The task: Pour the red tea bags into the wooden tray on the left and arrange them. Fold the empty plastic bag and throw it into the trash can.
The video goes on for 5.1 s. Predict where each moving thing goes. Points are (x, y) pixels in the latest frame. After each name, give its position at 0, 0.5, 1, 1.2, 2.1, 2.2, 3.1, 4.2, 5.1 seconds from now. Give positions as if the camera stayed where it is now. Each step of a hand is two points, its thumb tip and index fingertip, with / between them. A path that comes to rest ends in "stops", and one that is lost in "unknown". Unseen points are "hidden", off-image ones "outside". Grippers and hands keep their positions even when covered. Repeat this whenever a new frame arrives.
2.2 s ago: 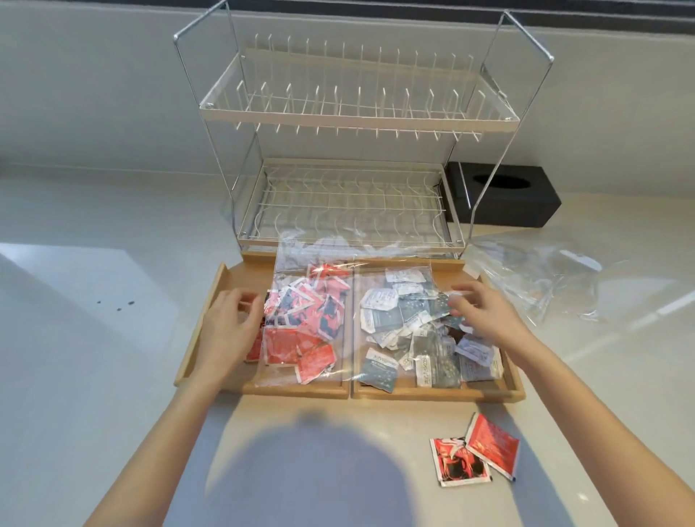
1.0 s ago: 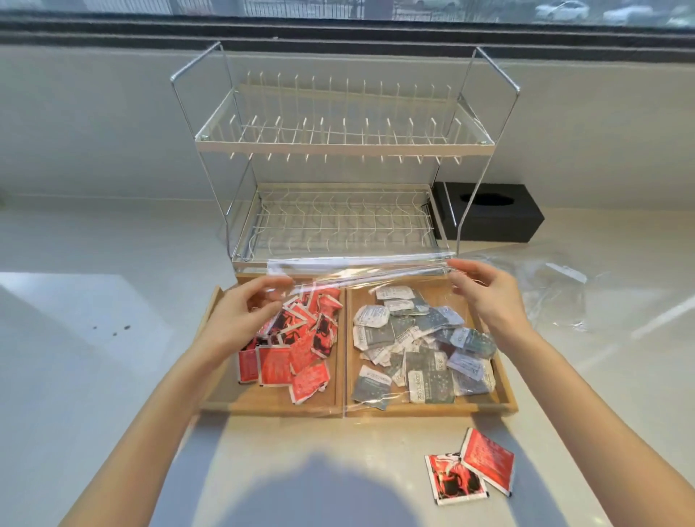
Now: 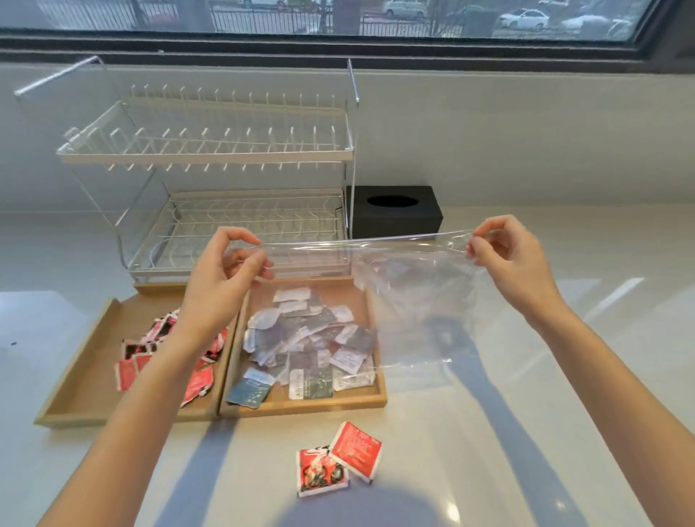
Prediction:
clear plastic bag: (367, 304) (453, 286) (426, 268) (423, 282) stops
red and black tea bag: (320, 471) (320, 471) (320, 471) (320, 471) (320, 471) (320, 471) (328, 472) (151, 384) (151, 379)
red tea bag: (356, 451) (356, 451) (356, 451) (356, 451) (356, 451) (356, 451) (352, 450) (207, 371) (190, 381)
left hand: (263, 249)/(261, 242) (376, 242)/(383, 234) (412, 257)/(381, 226) (404, 265)/(383, 237) (388, 298)/(368, 273) (377, 318)/(354, 292) (328, 460)/(315, 447) (143, 374)/(142, 361) (150, 378)/(141, 350)
right hand: (473, 240)/(475, 237) (519, 238)/(510, 218) (475, 229)/(474, 215) (461, 247)/(462, 232) (427, 292)/(421, 258) (411, 314)/(406, 279) (354, 442)/(356, 422) (216, 362)/(218, 349) (212, 362)/(215, 326)

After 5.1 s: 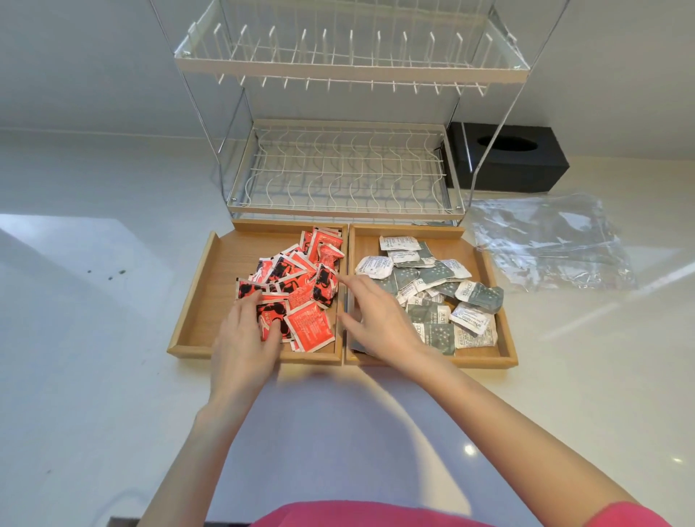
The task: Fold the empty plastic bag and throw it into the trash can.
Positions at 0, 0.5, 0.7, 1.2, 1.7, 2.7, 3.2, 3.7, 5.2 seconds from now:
clear plastic bag: (546, 241) (546, 241) (546, 241) (546, 241) (529, 240) (551, 260) (598, 289) (530, 417) outside
crumpled clear plastic bag: hidden hidden hidden hidden hidden (551, 237) (614, 264) (544, 409) outside
left hand: (278, 319)/(263, 290) (451, 313)/(432, 269) (504, 306)/(482, 262) (577, 298)/(544, 271) (582, 273)/(565, 281) (578, 253)/(577, 251) (626, 298)/(592, 281) (522, 440)/(507, 414) outside
right hand: (341, 309)/(338, 271) (476, 314)/(479, 264) (536, 309)/(535, 261) (604, 286)/(596, 244) (577, 208)/(568, 191) (581, 245)/(580, 215) (654, 279)/(651, 264) (621, 384)/(607, 393) outside

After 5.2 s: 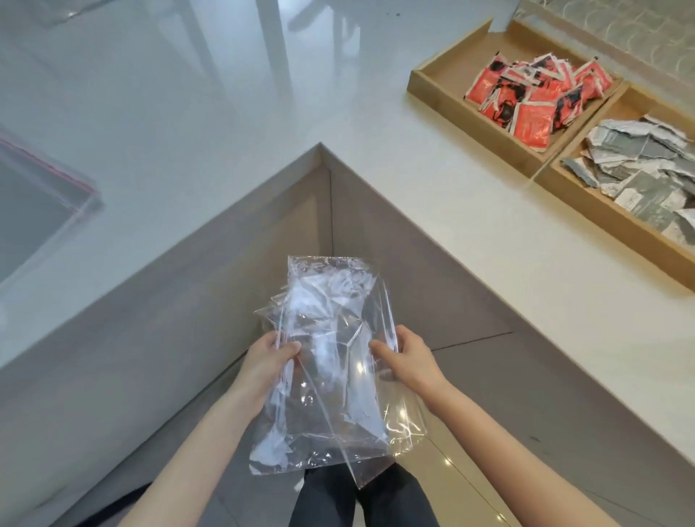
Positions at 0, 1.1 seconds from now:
clear plastic bag: (335, 364) (321, 354)
left hand: (299, 341)/(302, 336) (304, 347)/(303, 350)
right hand: (371, 339)/(374, 339) (337, 338)/(342, 340)

